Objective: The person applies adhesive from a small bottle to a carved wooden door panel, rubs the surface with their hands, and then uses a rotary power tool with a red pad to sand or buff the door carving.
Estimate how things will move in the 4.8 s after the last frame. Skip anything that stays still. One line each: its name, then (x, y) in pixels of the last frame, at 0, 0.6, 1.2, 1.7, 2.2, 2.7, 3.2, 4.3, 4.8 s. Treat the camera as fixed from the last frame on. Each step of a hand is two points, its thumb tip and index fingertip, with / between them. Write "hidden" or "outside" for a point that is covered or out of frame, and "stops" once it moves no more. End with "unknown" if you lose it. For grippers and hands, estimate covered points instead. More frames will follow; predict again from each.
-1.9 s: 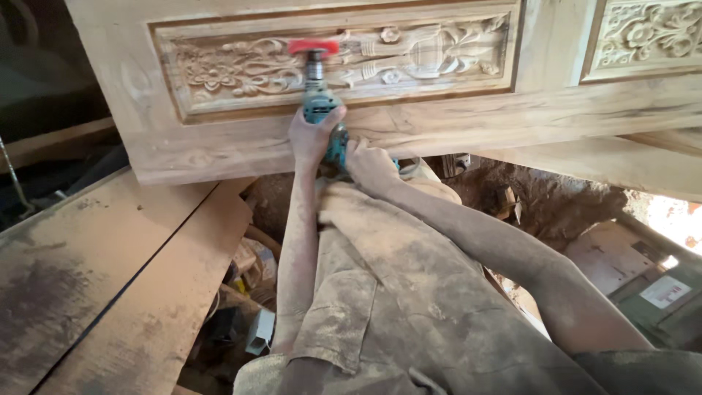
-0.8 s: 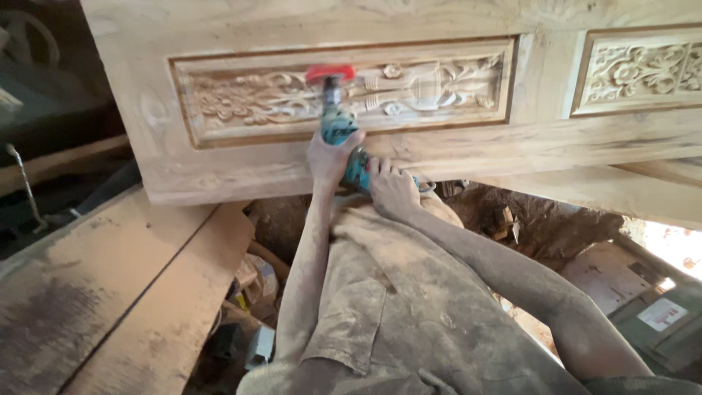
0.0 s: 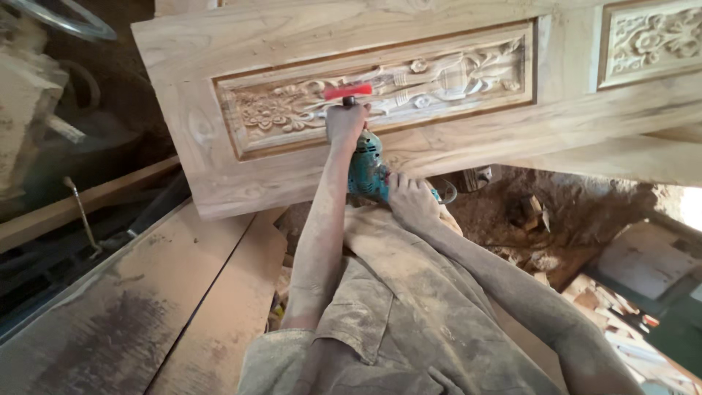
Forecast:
teal power drill with red wheel: (364, 156) (338, 160) (320, 144) (308, 143) (305, 134) (263, 151) (294, 154) (243, 147) (223, 157)
left hand: (366, 104)/(361, 119) (333, 131)/(324, 140) (324, 113)/(317, 113) (319, 117)/(310, 124) (321, 111)/(308, 115) (271, 121)/(265, 124) (301, 130)/(296, 135) (238, 121)/(240, 129) (214, 133)/(219, 143)
right hand: (396, 191)/(398, 180) (371, 190)/(373, 181) (348, 183)/(354, 176) (321, 195)/(328, 184) (301, 182)/(307, 182) (283, 194)/(289, 189) (305, 199)/(313, 192) (269, 192)/(274, 185) (263, 194)/(268, 184)

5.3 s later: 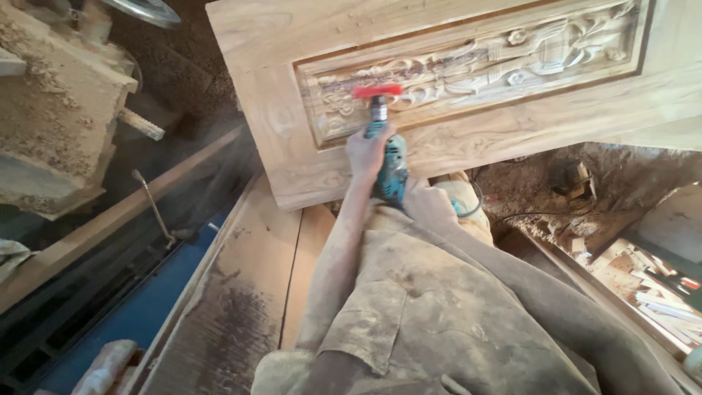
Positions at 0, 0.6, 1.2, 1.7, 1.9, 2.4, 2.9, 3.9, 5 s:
teal power drill with red wheel: (388, 150) (347, 141) (366, 139) (361, 138) (357, 139) (352, 145) (363, 147) (316, 143) (309, 133)
left hand: (390, 124)/(387, 133) (343, 116)/(338, 124) (366, 113)/(363, 119) (363, 110)/(358, 119) (359, 109)/(353, 120) (351, 117)/(348, 126) (359, 122)/(356, 137) (313, 115)/(311, 124) (318, 107)/(314, 113)
right hand: (416, 193)/(420, 189) (378, 180)/(382, 174) (384, 185)/(390, 178) (381, 181)/(386, 175) (379, 179)/(384, 171) (380, 182)/(385, 178) (391, 185)/(397, 178) (329, 192)/(338, 151) (311, 197)/(318, 153)

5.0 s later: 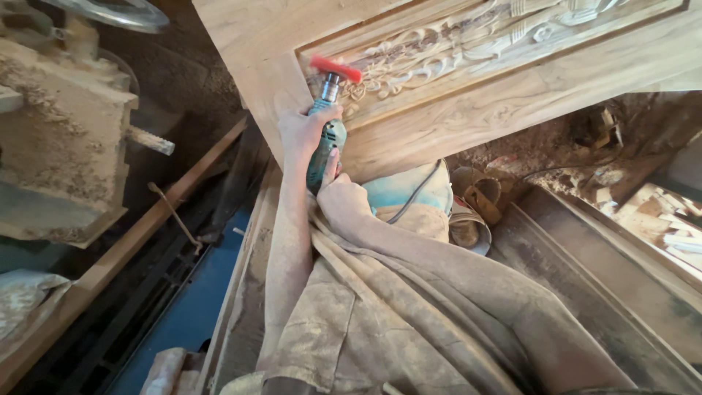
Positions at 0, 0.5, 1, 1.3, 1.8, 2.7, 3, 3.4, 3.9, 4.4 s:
teal power drill with red wheel: (328, 135) (300, 168) (322, 169) (350, 110) (356, 79) (381, 99) (373, 83) (374, 65) (443, 56) (460, 64)
left hand: (336, 108)/(331, 113) (294, 140)/(290, 145) (300, 143)/(298, 148) (348, 92)/(337, 88) (350, 65)/(331, 66) (370, 84)/(356, 96) (361, 67)/(347, 72) (364, 47)/(347, 52) (443, 38)/(416, 43) (459, 39)/(432, 44)
right hand: (337, 200)/(340, 154) (338, 205)/(321, 172) (364, 210)/(349, 162) (378, 145)/(379, 138) (388, 107)/(390, 111) (410, 116)/(410, 117) (403, 108)/(403, 108) (400, 93)/(401, 94) (469, 97)/(463, 93) (478, 101)/(475, 99)

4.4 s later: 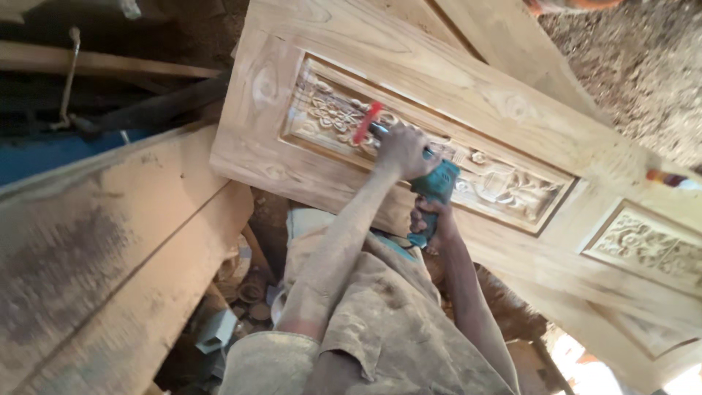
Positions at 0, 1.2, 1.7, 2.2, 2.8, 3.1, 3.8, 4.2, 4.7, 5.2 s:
teal power drill with red wheel: (430, 171) (371, 172) (354, 159) (368, 166) (366, 147) (384, 169) (350, 138) (364, 149) (428, 145) (421, 148)
left hand: (442, 155)/(423, 144) (391, 173)/(379, 155) (379, 142)/(374, 125) (393, 164)/(381, 151) (385, 141)/(385, 126) (408, 161)/(405, 146) (377, 116)/(372, 116) (376, 117)/(373, 125) (415, 121)/(417, 121) (406, 119)/(406, 116)
right hand: (423, 204)/(422, 202) (348, 199)/(349, 197) (323, 182)/(328, 172) (338, 185)/(340, 179) (336, 176)/(334, 173) (344, 193)/(346, 190) (333, 194)/(357, 184) (384, 195)/(390, 181) (480, 173)/(470, 153) (477, 155)/(464, 139)

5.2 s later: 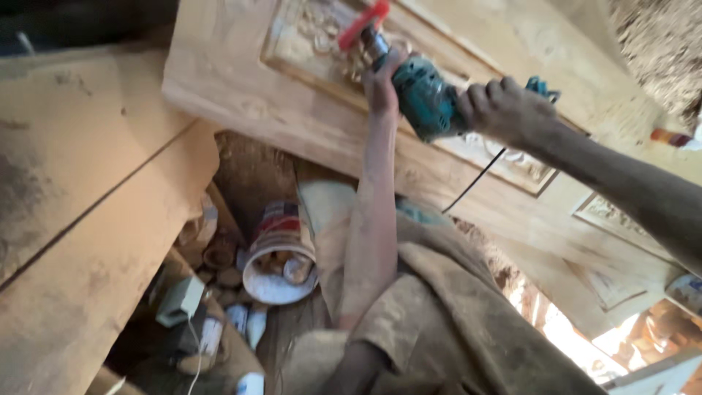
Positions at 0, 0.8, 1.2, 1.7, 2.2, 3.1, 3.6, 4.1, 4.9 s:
teal power drill with red wheel: (417, 90) (424, 84) (420, 88) (405, 144) (404, 122) (402, 101) (411, 93) (395, 82) (413, 88)
left hand: (401, 48)/(402, 45) (403, 53)/(389, 43) (399, 54)/(397, 46) (419, 104)/(413, 114) (435, 93)/(424, 98) (427, 79)/(418, 81) (443, 75)/(434, 80) (429, 77)/(409, 76) (449, 77)/(426, 78)
right hand: (486, 105)/(474, 83) (498, 94)/(494, 85) (490, 100)/(482, 85) (433, 193)/(436, 180) (408, 184)/(417, 167) (399, 164)/(408, 154) (392, 149)/(401, 146) (357, 139)/(372, 135) (376, 147)/(393, 143)

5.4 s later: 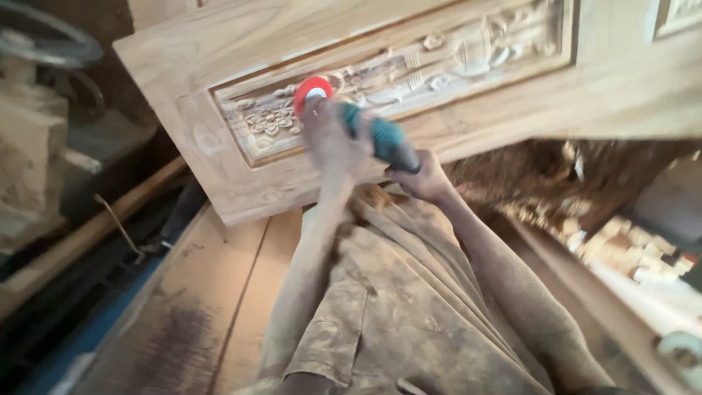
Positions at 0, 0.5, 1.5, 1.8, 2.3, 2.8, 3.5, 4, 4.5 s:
teal power drill with red wheel: (369, 129) (422, 80) outside outside (521, 26) (546, 50) (516, 62) (523, 62) (511, 62)
left hand: (367, 116)/(344, 106) (428, 67)/(412, 60) outside outside (531, 1)/(502, 4) (570, 36)/(542, 26) (533, 52)/(514, 42) (537, 52)/(508, 41) (529, 45)/(504, 46)
right hand: (388, 175)/(395, 167) (441, 126)/(434, 125) outside (606, 31)/(600, 32) (541, 64)/(533, 63) (564, 99)/(553, 100) (524, 113)/(518, 116) (529, 105)/(519, 106) (520, 107)/(511, 109)

